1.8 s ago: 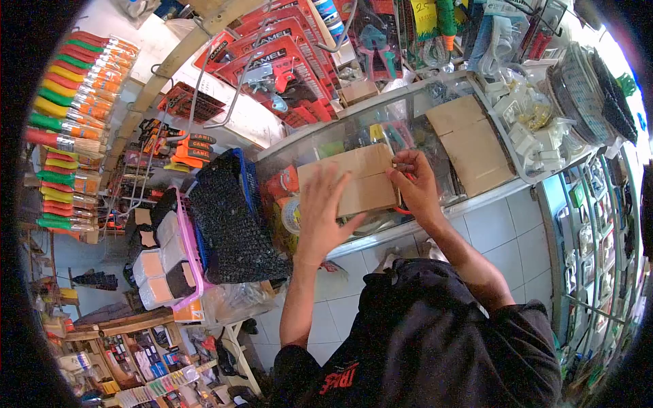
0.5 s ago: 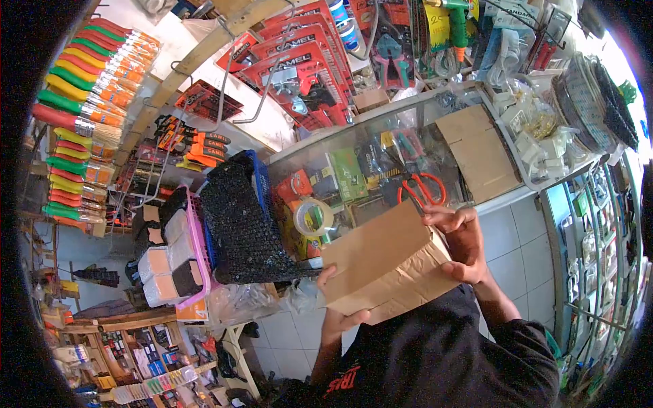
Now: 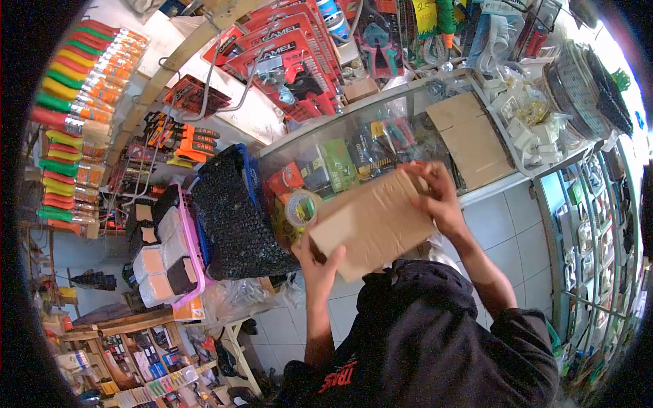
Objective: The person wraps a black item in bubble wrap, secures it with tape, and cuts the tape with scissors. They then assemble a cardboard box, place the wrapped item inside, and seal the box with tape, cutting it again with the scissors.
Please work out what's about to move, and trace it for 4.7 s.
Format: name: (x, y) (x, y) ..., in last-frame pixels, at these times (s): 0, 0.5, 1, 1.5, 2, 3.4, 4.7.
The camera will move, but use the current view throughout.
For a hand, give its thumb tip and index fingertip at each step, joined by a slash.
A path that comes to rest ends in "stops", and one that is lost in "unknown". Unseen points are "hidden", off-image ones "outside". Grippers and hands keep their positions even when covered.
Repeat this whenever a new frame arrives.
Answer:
brown cardboard box: (372, 224) (351, 172) (348, 153) (349, 162) (358, 166) (360, 159) (363, 159)
left hand: (343, 248)/(316, 222) (322, 176)/(305, 170) (319, 145)/(304, 139) (323, 154)/(307, 145) (331, 162)/(310, 153) (394, 172)/(385, 145) (393, 171)/(392, 149)
right hand: (413, 200)/(423, 172) (381, 147)/(394, 131) (376, 127)/(392, 111) (381, 141)/(395, 123) (385, 151)/(399, 135) (418, 150)/(399, 154) (425, 151)/(400, 151)

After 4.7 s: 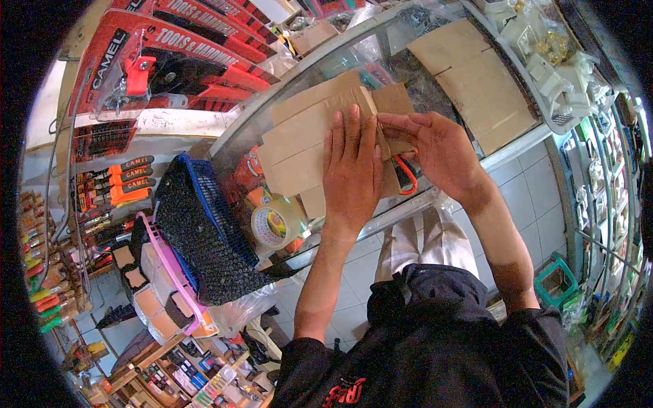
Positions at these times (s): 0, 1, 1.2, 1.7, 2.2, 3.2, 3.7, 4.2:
brown cardboard box: (326, 141) (312, 149) (312, 148) (319, 146) (343, 153) (324, 149) stops
left hand: (376, 149)/(369, 115) (377, 152)/(367, 119) (376, 152)/(368, 120) (375, 151)/(365, 119) (346, 172)/(305, 126) (370, 176)/(341, 137) (377, 180)/(340, 140) (372, 181)/(338, 141)
right hand: (420, 113)/(382, 117) (382, 115)/(381, 116) (383, 117)/(382, 120) (376, 125)/(376, 127) (451, 138)/(446, 153) (382, 115)/(390, 120) (381, 112)/(385, 114) (377, 110)/(387, 118)

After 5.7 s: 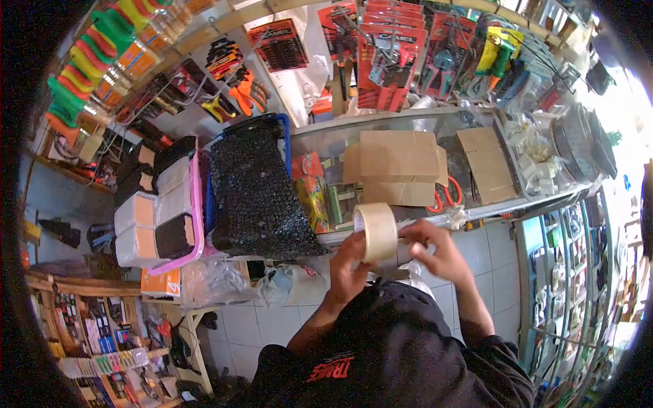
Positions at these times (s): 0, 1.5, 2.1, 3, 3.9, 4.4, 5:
roll of clear packing tape: (375, 233) (397, 287) (383, 286) (386, 302) (382, 301) (366, 294) (365, 289)
left hand: (377, 256)/(372, 245) (406, 321)/(413, 296) (386, 319)/(385, 282) (376, 326)/(379, 307) (366, 323)/(353, 307) (357, 315)/(356, 314) (356, 307)/(345, 295)
right hand: (407, 247)/(404, 235) (408, 308)/(410, 303) (391, 323)/(388, 307) (390, 328)/(392, 326) (388, 323)/(380, 313) (382, 325)/(382, 288) (371, 329)/(374, 312)

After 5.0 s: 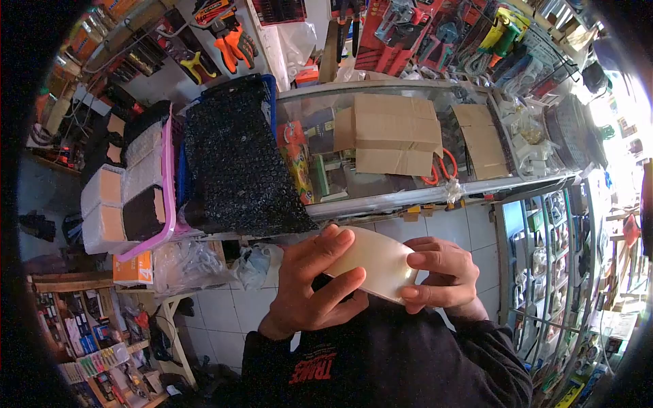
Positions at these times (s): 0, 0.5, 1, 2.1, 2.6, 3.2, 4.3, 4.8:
roll of clear packing tape: (371, 265) (378, 265) (383, 268) (391, 282) (394, 284) (397, 286) (431, 284) (394, 244)
left hand: (366, 286)/(367, 271) (374, 288)/(367, 266) (375, 293)/(371, 268) (385, 313)/(381, 275) (388, 316)/(387, 273) (388, 321)/(391, 270) (412, 321)/(432, 265) (385, 299)/(380, 204)
right hand: (391, 312)/(400, 290) (396, 318)/(415, 294) (400, 309)/(415, 297) (405, 326)/(414, 318) (406, 327)/(415, 306) (408, 324)/(422, 315) (434, 326)/(446, 309) (425, 277)/(425, 256)

